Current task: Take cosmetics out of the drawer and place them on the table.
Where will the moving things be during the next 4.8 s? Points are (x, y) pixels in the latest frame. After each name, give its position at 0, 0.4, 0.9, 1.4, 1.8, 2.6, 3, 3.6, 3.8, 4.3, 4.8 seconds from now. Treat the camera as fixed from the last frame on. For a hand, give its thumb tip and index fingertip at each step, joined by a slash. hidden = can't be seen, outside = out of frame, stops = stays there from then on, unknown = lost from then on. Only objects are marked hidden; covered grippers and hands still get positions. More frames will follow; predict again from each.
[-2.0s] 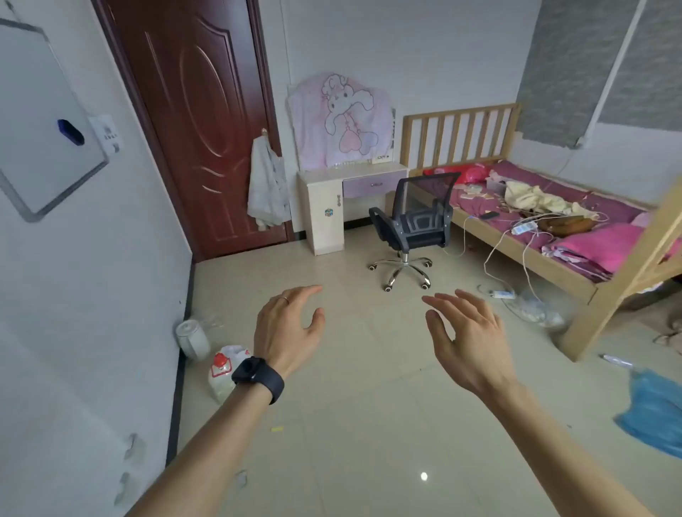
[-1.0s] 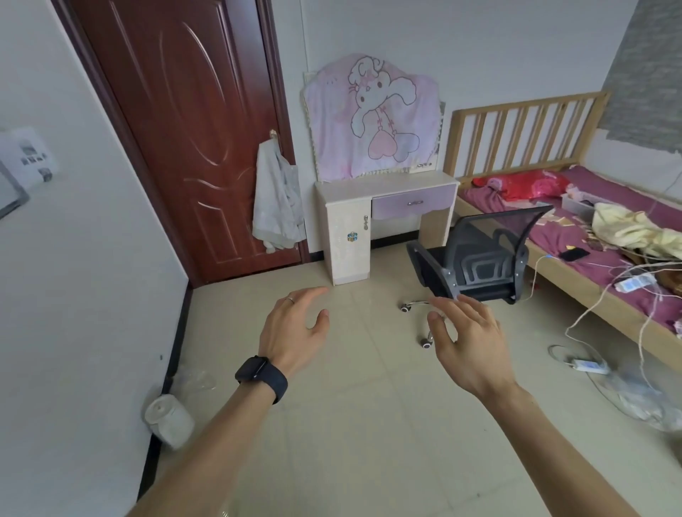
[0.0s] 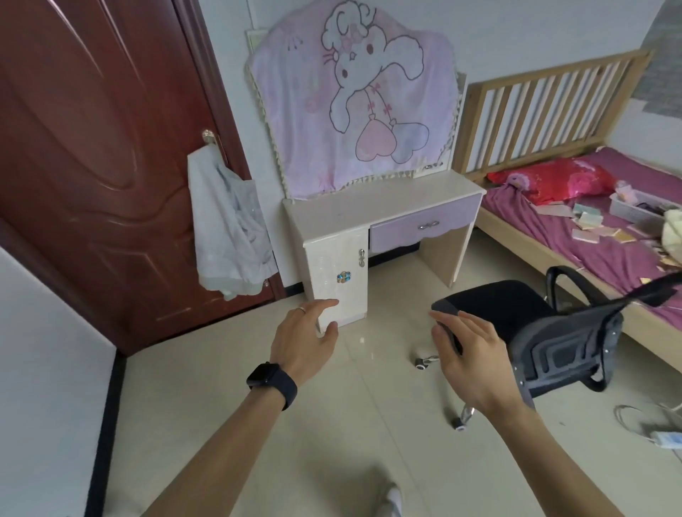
lilac-fronted drawer: (426, 224) (426, 224) (426, 224) (426, 224) (440, 215) (440, 214) (435, 225) (434, 225) (432, 227) (434, 234) (435, 235)
left hand: (333, 323)/(336, 300) (352, 237)/(357, 224) (373, 203)/(378, 197) (396, 210)/(397, 203) stops
right hand: (440, 328)/(431, 314) (417, 236)/(413, 232) (410, 204)/(409, 204) (416, 219)/(416, 225) (415, 207)/(420, 224) (416, 207)/(419, 219) (416, 213)/(436, 223) (411, 220)/(420, 224) (413, 224)/(421, 226) (420, 231)/(426, 232) (422, 234)/(427, 234)

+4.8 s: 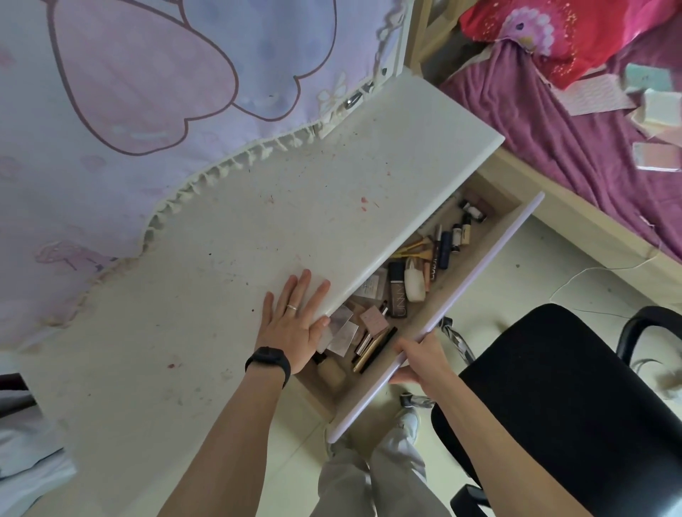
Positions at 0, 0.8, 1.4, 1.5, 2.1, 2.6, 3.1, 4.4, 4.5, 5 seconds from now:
mirrored rectangular compact: (335, 325) (335, 325) (342, 316) (345, 326) (356, 354) (245, 344) (148, 354) (79, 355) (75, 355) (70, 354)
pale square compact: (343, 338) (343, 338) (343, 338) hidden hidden hidden (334, 371) (149, 303) (141, 304) (120, 309)
left hand: (322, 315)/(322, 280) (337, 325)/(326, 287) (356, 344)/(339, 310) (357, 352)/(346, 317) (361, 377)/(348, 335) (258, 358)/(241, 310) (159, 370)/(133, 332) (86, 371)/(74, 334) (83, 379)/(73, 335) (86, 379)/(70, 342)
right hand: (396, 350)/(405, 337) (398, 347)/(409, 340) (405, 345)/(432, 326) (405, 346)/(428, 328) (404, 351)/(418, 342) (346, 376)/(337, 345) (318, 380)/(322, 367) (162, 328)/(150, 305) (152, 325)/(143, 306) (125, 333)/(121, 313)

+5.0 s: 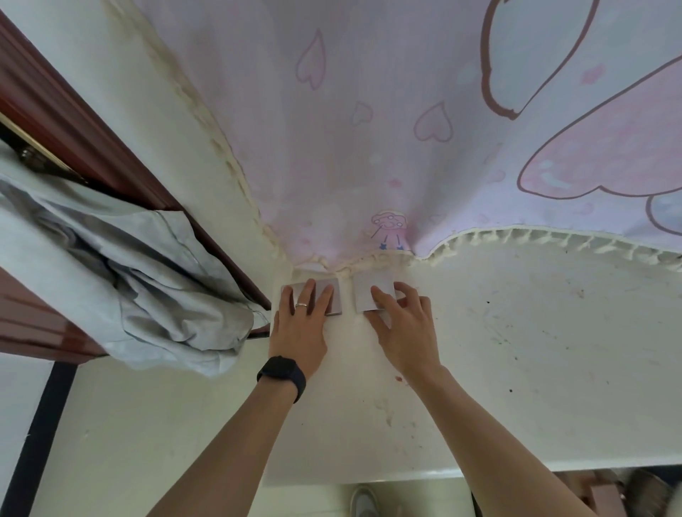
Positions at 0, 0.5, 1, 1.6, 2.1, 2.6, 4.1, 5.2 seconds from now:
tan makeup palette: (570, 464) (570, 464) (570, 464) (562, 463) (567, 474) (606, 494) (539, 448) (300, 356)
small clear labelled case: (619, 456) (619, 456) (619, 456) (619, 456) (619, 456) (619, 456) outside (363, 350)
left hand: (312, 326)/(324, 289) (311, 322)/(322, 288) (466, 456)/(492, 421) (591, 509)/(540, 448) (592, 515)/(560, 479) (617, 508)/(622, 485) (543, 447)/(529, 417) (288, 353)/(277, 342)
right hand: (370, 315)/(376, 296) (373, 312)/(377, 295) outside/(550, 491) outside outside outside outside (378, 345)/(381, 356)

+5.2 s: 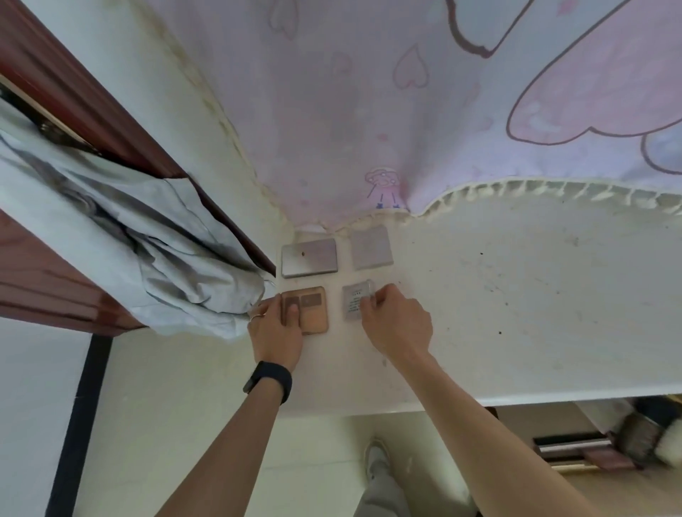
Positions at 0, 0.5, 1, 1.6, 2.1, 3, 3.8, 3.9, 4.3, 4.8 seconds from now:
small pink compact: (607, 458) (607, 458) (607, 458) (607, 458) (616, 465) (526, 396) (352, 369) (324, 367) (292, 360) (292, 362)
translucent square palette: (604, 414) (604, 414) (604, 414) (604, 414) (604, 414) (590, 404) (471, 412) (427, 388) (361, 356) (358, 357)
left hand: (291, 305)/(281, 297) (287, 304)/(277, 296) (286, 301)/(271, 290) (577, 489)/(595, 476) (636, 469)/(614, 457) (532, 392)/(537, 373) (354, 379)/(349, 342) (327, 378)/(320, 342) (295, 366)/(276, 333) (294, 372)/(280, 338)
right hand: (372, 293)/(376, 305) (359, 297)/(379, 295) (370, 294)/(380, 290) (636, 512)/(619, 499) outside/(642, 506) (595, 422)/(616, 405) (479, 409)/(473, 403) (431, 384)/(430, 366) (369, 349)/(380, 344) (361, 351)/(383, 344)

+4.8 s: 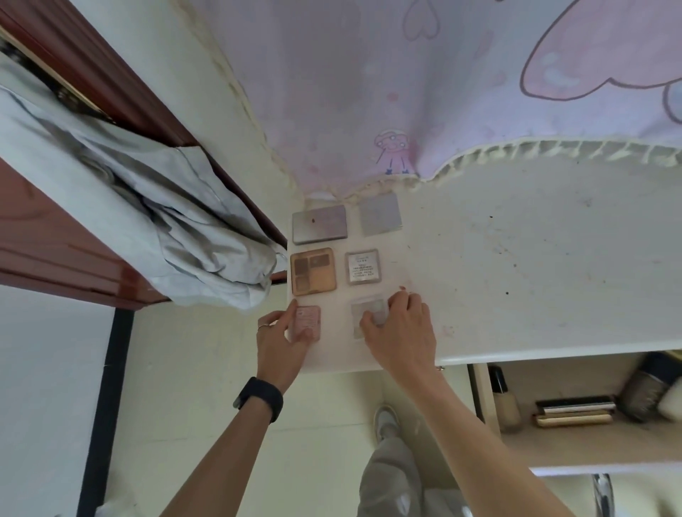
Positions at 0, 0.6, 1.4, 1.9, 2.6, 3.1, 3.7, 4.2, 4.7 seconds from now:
beige foundation bottle with round cap: (504, 399) (504, 399) (529, 414) (546, 425) (616, 415) (544, 338) (472, 204) (470, 177) (468, 161)
dark foundation bottle with square cap: (647, 386) (647, 386) (647, 386) (659, 384) (663, 391) (622, 392) (534, 259) (500, 235) (484, 194)
left hand: (308, 332)/(294, 301) (321, 334)/(314, 307) (519, 406)/(520, 395) (533, 420)/(541, 407) (600, 424)/(611, 397) (544, 350)/(541, 300) (478, 208)/(474, 171) (470, 196)/(460, 189) (466, 183)/(454, 176)
right hand: (371, 310)/(392, 304) (423, 350)/(425, 336) (610, 453)/(599, 459) (649, 419)/(651, 415) (668, 401)/outside (639, 418)/(607, 401) (511, 258)/(521, 250) (483, 251)/(499, 243) (469, 215)/(479, 213)

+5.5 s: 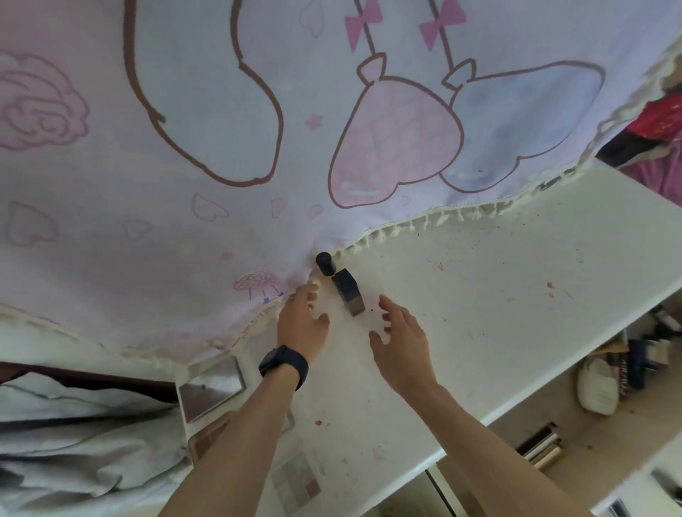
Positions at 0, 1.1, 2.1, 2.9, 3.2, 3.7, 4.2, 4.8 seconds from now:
white oval bottle with silver cap: (598, 386) (600, 384) (625, 387) (533, 364) (508, 362) (412, 362) (376, 339) (376, 330)
bunch of navy tube and makeup pencils: (632, 366) (632, 366) (633, 355) (607, 370) (612, 372) (620, 371) (479, 350) (396, 275)
left hand: (323, 315)/(318, 290) (605, 404)/(582, 387) (625, 405)/(608, 368) (541, 387)/(522, 363) (520, 386)/(497, 361) (427, 367)/(406, 355) (386, 351)/(372, 333) (382, 345)/(367, 330)
right hand: (373, 331)/(382, 294) (651, 453)/(631, 441) (654, 374)/(656, 371) (622, 377)/(629, 386) (624, 378)/(631, 382) (623, 366)/(627, 381) (473, 349)/(477, 349) (386, 280)/(396, 272)

